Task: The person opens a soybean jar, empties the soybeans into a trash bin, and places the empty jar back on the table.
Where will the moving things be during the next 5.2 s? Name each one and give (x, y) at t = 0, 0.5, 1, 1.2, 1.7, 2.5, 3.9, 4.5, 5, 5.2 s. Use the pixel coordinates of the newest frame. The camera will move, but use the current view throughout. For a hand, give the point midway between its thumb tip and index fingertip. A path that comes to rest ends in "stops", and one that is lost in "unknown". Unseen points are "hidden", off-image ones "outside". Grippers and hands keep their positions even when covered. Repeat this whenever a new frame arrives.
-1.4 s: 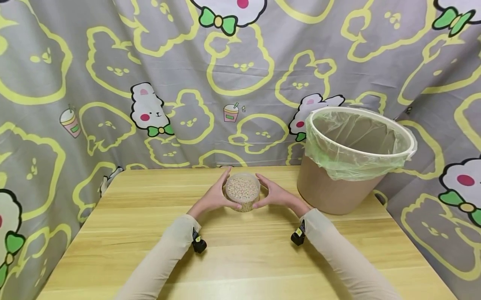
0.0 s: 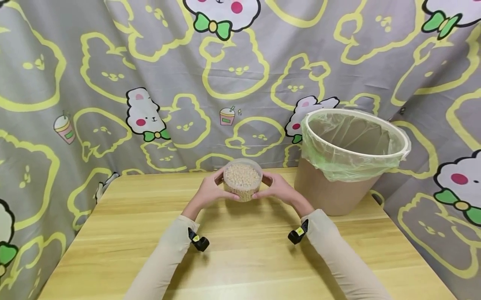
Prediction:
clear plastic jar: (243, 182) (246, 164) (249, 164) (251, 166) (250, 171) (254, 166) (253, 166) (253, 169) (258, 169) (258, 170)
clear round plastic lid: (243, 174) (246, 156) (250, 156) (251, 158) (250, 162) (254, 159) (249, 148) (223, 147) (219, 174) (220, 183)
soybeans: (243, 181) (246, 163) (249, 163) (251, 165) (250, 169) (255, 164) (255, 167) (253, 167) (258, 167) (258, 169)
left hand: (236, 181) (240, 165) (242, 163) (244, 164) (251, 158) (258, 156) (252, 145) (224, 144) (219, 172) (221, 181)
right hand: (251, 184) (253, 164) (252, 163) (253, 164) (253, 168) (255, 166) (255, 165) (256, 167) (262, 167) (262, 168)

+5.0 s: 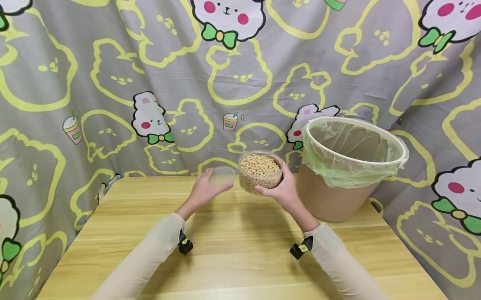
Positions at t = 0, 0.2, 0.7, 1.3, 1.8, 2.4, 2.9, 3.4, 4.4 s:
clear plastic jar: (260, 172) (260, 174) (261, 176) (261, 176) (264, 171) (268, 163) (296, 130) (344, 108) (381, 114)
clear round plastic lid: (222, 177) (223, 185) (224, 200) stops
soybeans: (260, 171) (260, 172) (261, 175) (261, 175) (263, 170) (267, 162) (296, 130) (343, 109) (380, 116)
left hand: (221, 175) (223, 185) (224, 197) (223, 202) (223, 202) (231, 191) (277, 162) (318, 145) (327, 146)
right hand: (264, 171) (264, 172) (264, 174) (264, 175) (266, 170) (270, 162) (301, 127) (347, 105) (386, 111)

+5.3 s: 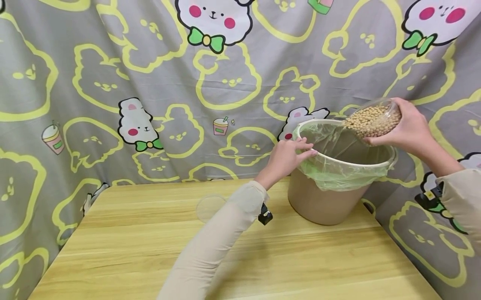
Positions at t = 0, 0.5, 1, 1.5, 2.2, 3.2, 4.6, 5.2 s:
clear plastic jar: (373, 119) (373, 121) (371, 122) (370, 122) (371, 119) (369, 117) (364, 116) (361, 120)
soybeans: (371, 122) (371, 124) (367, 127) (366, 128) (367, 127) (365, 127) (355, 130) (350, 134)
right hand: (380, 121) (382, 122) (380, 124) (378, 123) (380, 120) (379, 116) (371, 115) (367, 118)

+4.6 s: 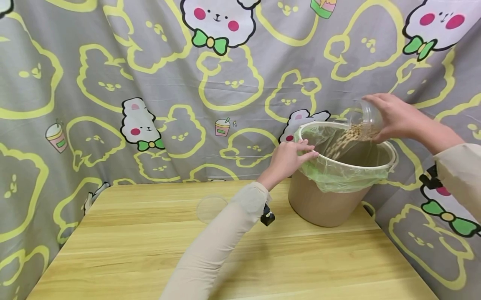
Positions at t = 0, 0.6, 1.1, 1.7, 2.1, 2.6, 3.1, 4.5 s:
clear plastic jar: (365, 119) (361, 122) (359, 124) (355, 126) (356, 126) (350, 123) (344, 125) (333, 120)
soybeans: (356, 133) (351, 136) (348, 141) hidden hidden hidden hidden hidden
left hand: (319, 152) (319, 152) (319, 152) (319, 152) (319, 152) (319, 152) (318, 151) (312, 143)
right hand: (372, 118) (368, 120) (364, 123) (361, 121) (361, 123) (357, 119) (351, 122) (339, 118)

